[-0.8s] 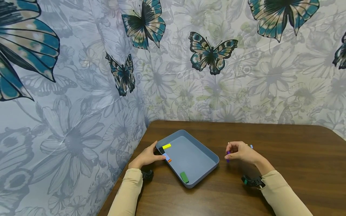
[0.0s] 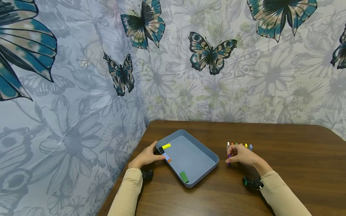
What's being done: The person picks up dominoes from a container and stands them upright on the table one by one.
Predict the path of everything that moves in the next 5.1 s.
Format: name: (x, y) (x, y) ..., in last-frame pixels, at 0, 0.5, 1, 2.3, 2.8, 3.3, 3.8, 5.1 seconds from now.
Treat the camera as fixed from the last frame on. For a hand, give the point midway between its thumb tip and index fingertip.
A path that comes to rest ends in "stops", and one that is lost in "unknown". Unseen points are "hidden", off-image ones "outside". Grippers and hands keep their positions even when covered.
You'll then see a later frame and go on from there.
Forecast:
right hand: (229, 161) (229, 160) (225, 153) (181, 168) (183, 172) (183, 174) (183, 176) (186, 180)

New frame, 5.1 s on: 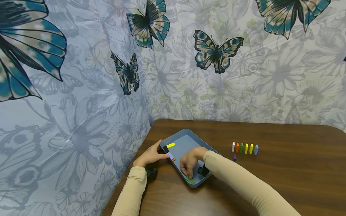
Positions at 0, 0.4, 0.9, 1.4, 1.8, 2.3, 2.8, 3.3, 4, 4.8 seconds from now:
green domino: (190, 179) (193, 179) (194, 179) (195, 178) (194, 178) (191, 168) (202, 156) (225, 149) (240, 152) (241, 158)
right hand: (190, 179) (191, 178) (192, 177) (191, 178) (190, 176) (189, 166) (203, 156) (222, 145) (239, 149) (240, 156)

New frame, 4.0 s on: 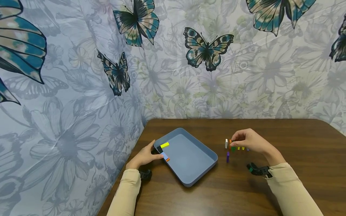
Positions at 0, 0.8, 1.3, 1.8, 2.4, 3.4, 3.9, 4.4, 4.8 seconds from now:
green domino: (234, 149) (234, 155) stops
right hand: (232, 146) (233, 153) (233, 155) (233, 154) (234, 154) (217, 142) (179, 147) (168, 151) (165, 156)

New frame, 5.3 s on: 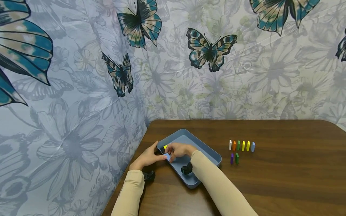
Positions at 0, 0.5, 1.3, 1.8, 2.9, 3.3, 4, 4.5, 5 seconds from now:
light blue domino: (168, 157) (170, 156) (172, 155) (176, 152) (210, 142) (230, 141) (243, 150) (243, 155) (242, 158)
right hand: (167, 159) (169, 157) (172, 155) (175, 154) (206, 141) (228, 141) (242, 151) (243, 157) (243, 160)

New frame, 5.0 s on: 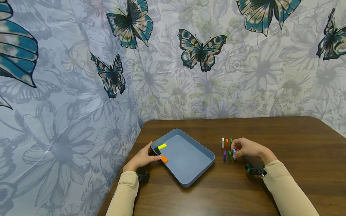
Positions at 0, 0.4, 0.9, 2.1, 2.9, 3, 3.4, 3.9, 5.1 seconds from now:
light blue domino: (234, 154) (234, 155) (234, 154) (236, 163) (237, 155) stops
right hand: (235, 156) (235, 157) (235, 156) (239, 163) (240, 156) (239, 157) (238, 158) (233, 151) (220, 159)

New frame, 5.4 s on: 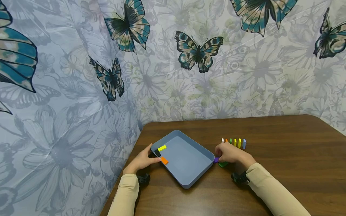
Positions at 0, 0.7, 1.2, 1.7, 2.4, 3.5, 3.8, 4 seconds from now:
purple domino: (217, 160) (218, 159) (221, 154) (226, 155) (223, 155) stops
right hand: (218, 160) (221, 159) (226, 154) (225, 154) (223, 155) (227, 150) (232, 154) (231, 163)

